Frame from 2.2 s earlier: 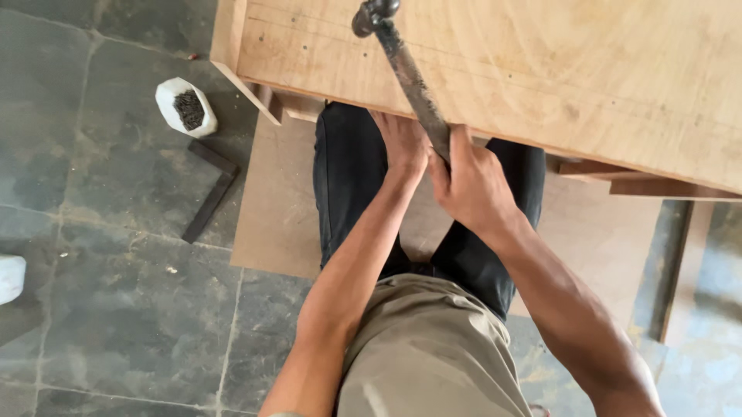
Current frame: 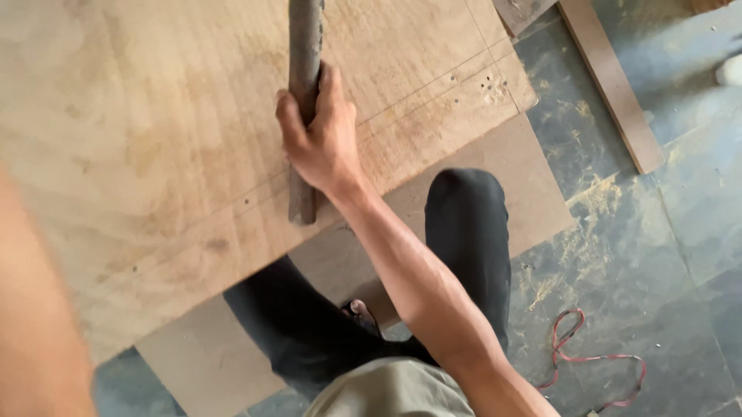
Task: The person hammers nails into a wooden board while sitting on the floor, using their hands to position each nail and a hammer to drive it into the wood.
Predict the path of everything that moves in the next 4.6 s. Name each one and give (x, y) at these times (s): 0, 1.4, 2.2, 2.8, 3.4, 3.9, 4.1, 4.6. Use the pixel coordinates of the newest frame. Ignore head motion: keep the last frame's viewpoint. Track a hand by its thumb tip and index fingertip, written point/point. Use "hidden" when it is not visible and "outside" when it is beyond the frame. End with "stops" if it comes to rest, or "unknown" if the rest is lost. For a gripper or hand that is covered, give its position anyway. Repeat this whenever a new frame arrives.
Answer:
ball-peen hammer: (305, 75) (533, 181) (521, 184) stops
small dark nail: hidden (365, 163) (388, 148) (385, 145) (398, 146) stops
left hand: (58, 14)/(59, 18) (370, 162)/(365, 159) (386, 151)/(381, 152) (385, 151)/(380, 151) (399, 151)/(391, 150) stops
right hand: (285, 92)/(298, 77) (526, 223)/(531, 204) (518, 215)/(509, 199) (513, 210)/(503, 200) (522, 205)/(507, 200) (526, 202)/(497, 193) stops

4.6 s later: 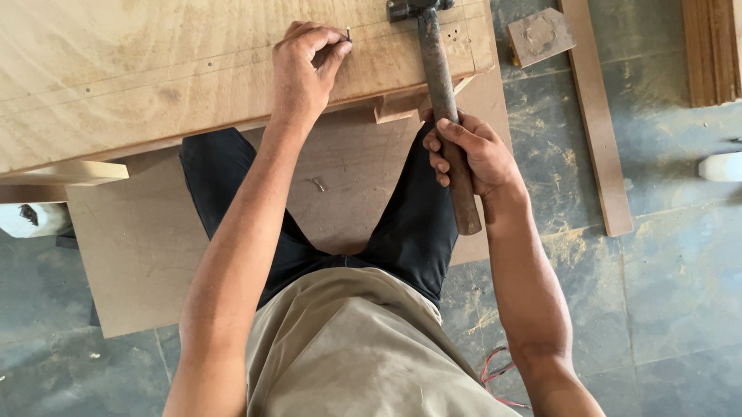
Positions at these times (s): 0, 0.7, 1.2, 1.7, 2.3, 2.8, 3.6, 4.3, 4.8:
ball-peen hammer: (443, 103) (452, 98) (434, 70) (427, 65) (497, 24) (474, 28) (592, 4) (539, 48) (525, 52)
left hand: (348, 45)/(344, 42) (349, 47)/(345, 44) (349, 45)/(347, 43) (349, 49)/(346, 45) (349, 48)/(347, 46) (348, 50)/(346, 45) (331, 43)/(336, 36) (299, 53)/(307, 13) (335, 138)/(343, 110)
right hand: (443, 119)/(425, 116) (451, 137)/(464, 129) (456, 126)/(478, 107) (447, 121)/(465, 110) (485, 100)/(515, 75) (466, 97)/(496, 77) (482, 106)/(515, 81) (480, 123)/(504, 106) (464, 120)/(497, 92)

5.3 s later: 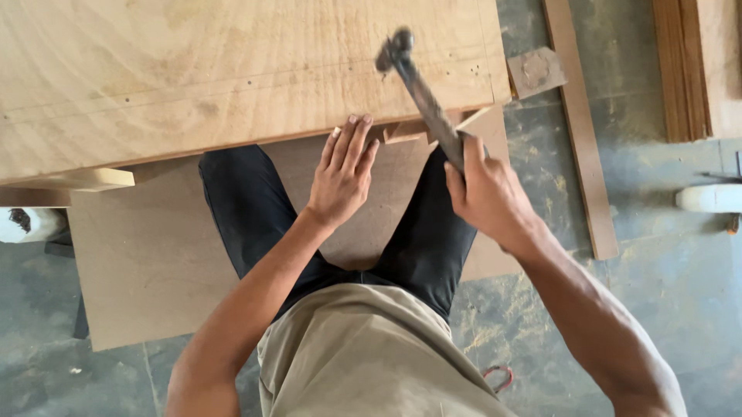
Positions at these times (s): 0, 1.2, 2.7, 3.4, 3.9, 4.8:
ball-peen hammer: (435, 118) (425, 118) (415, 117) (415, 118) (394, 41) outside
left hand: (368, 162)/(376, 140) (369, 168)/(378, 142) (354, 140)/(373, 113) (359, 147)/(374, 122) (324, 102)/(324, 107) unknown
right hand: (459, 160)/(479, 140) (441, 168)/(459, 153) (428, 167)/(446, 149) (427, 173)/(444, 161) (377, 35)/(380, 35) outside

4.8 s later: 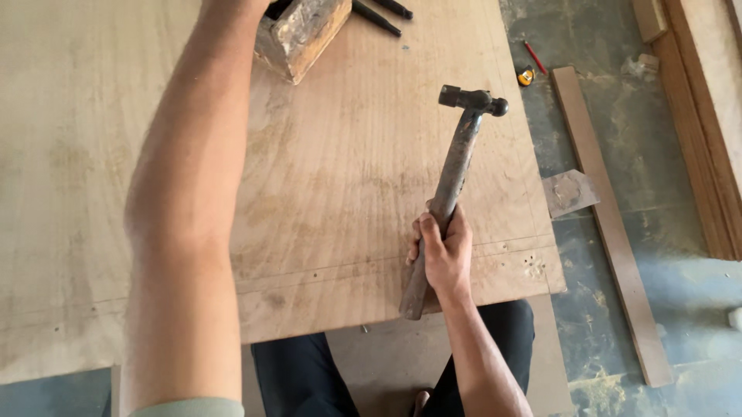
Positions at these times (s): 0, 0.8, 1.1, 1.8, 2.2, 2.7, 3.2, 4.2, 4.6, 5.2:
ball-peen hammer: (449, 191) (451, 260) (512, 349) (448, 353) (411, 355) (389, 356) (395, 358) (404, 363) (391, 357) (366, 345)
small dark nail: hidden (293, 300) (297, 298) (307, 283) (303, 284) (302, 290) stops
right hand: (424, 212)/(425, 209) (438, 266)/(440, 260) (480, 377)/(487, 361) (435, 391)/(439, 376) (406, 393)/(409, 380) (389, 395)/(392, 383) (392, 393)/(401, 388) (415, 413)/(430, 392) (413, 415)/(432, 395) (401, 402)/(416, 383)

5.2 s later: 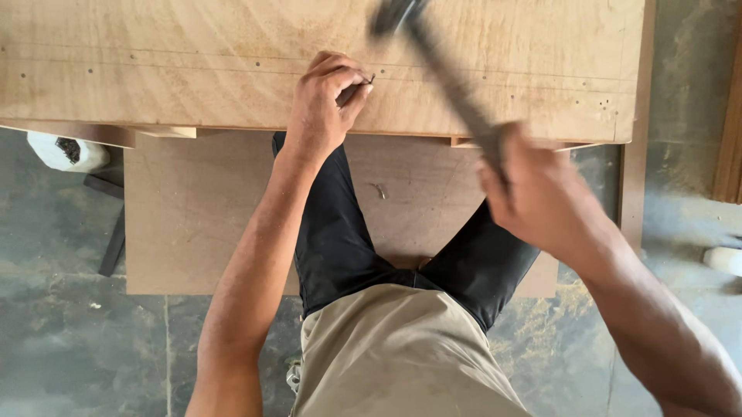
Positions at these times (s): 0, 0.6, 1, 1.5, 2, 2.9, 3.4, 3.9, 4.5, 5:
ball-peen hammer: (461, 102) (474, 106) (492, 107) (596, 104) (507, 102) (416, 141) (448, 121) (499, 130) (430, 129) (448, 127)
left hand: (367, 86)/(365, 83) (369, 85)/(367, 81) (368, 87)/(366, 84) (355, 161)/(358, 148) (360, 168)/(364, 156) (436, 118)/(406, 99) (453, 144)/(416, 105) (446, 121)/(416, 100) (456, 131)/(432, 106) (455, 135)/(407, 108)
right hand: (488, 163)/(508, 147) (493, 163)/(514, 148) (502, 167)/(523, 155) (528, 173)/(549, 152) (480, 176)/(503, 153) (440, 183)/(457, 157) (464, 180)/(486, 148) (477, 187)/(500, 159) (452, 171)/(475, 144) (456, 179)/(477, 154)

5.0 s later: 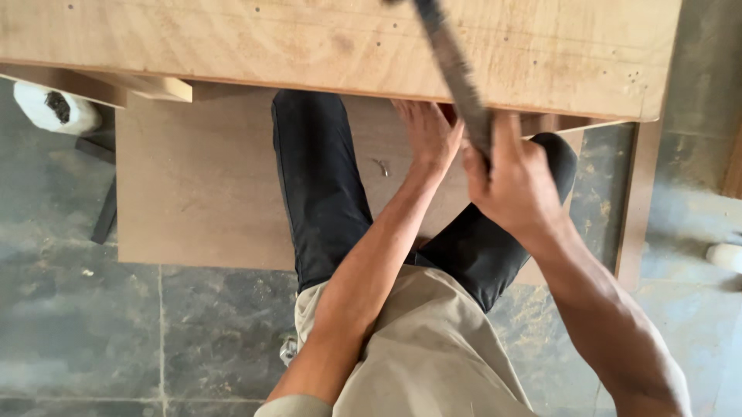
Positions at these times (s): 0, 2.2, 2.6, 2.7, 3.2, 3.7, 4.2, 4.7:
ball-peen hammer: (461, 87) outside outside outside (415, 56) (412, 82) (396, 82) (373, 78)
small dark nail: hidden hidden hidden outside outside (212, 9) stops
right hand: (466, 147)/(491, 119) outside outside outside (391, 94)/(398, 86) (388, 114)/(396, 109) (375, 114)/(383, 107) (358, 115)/(368, 113)

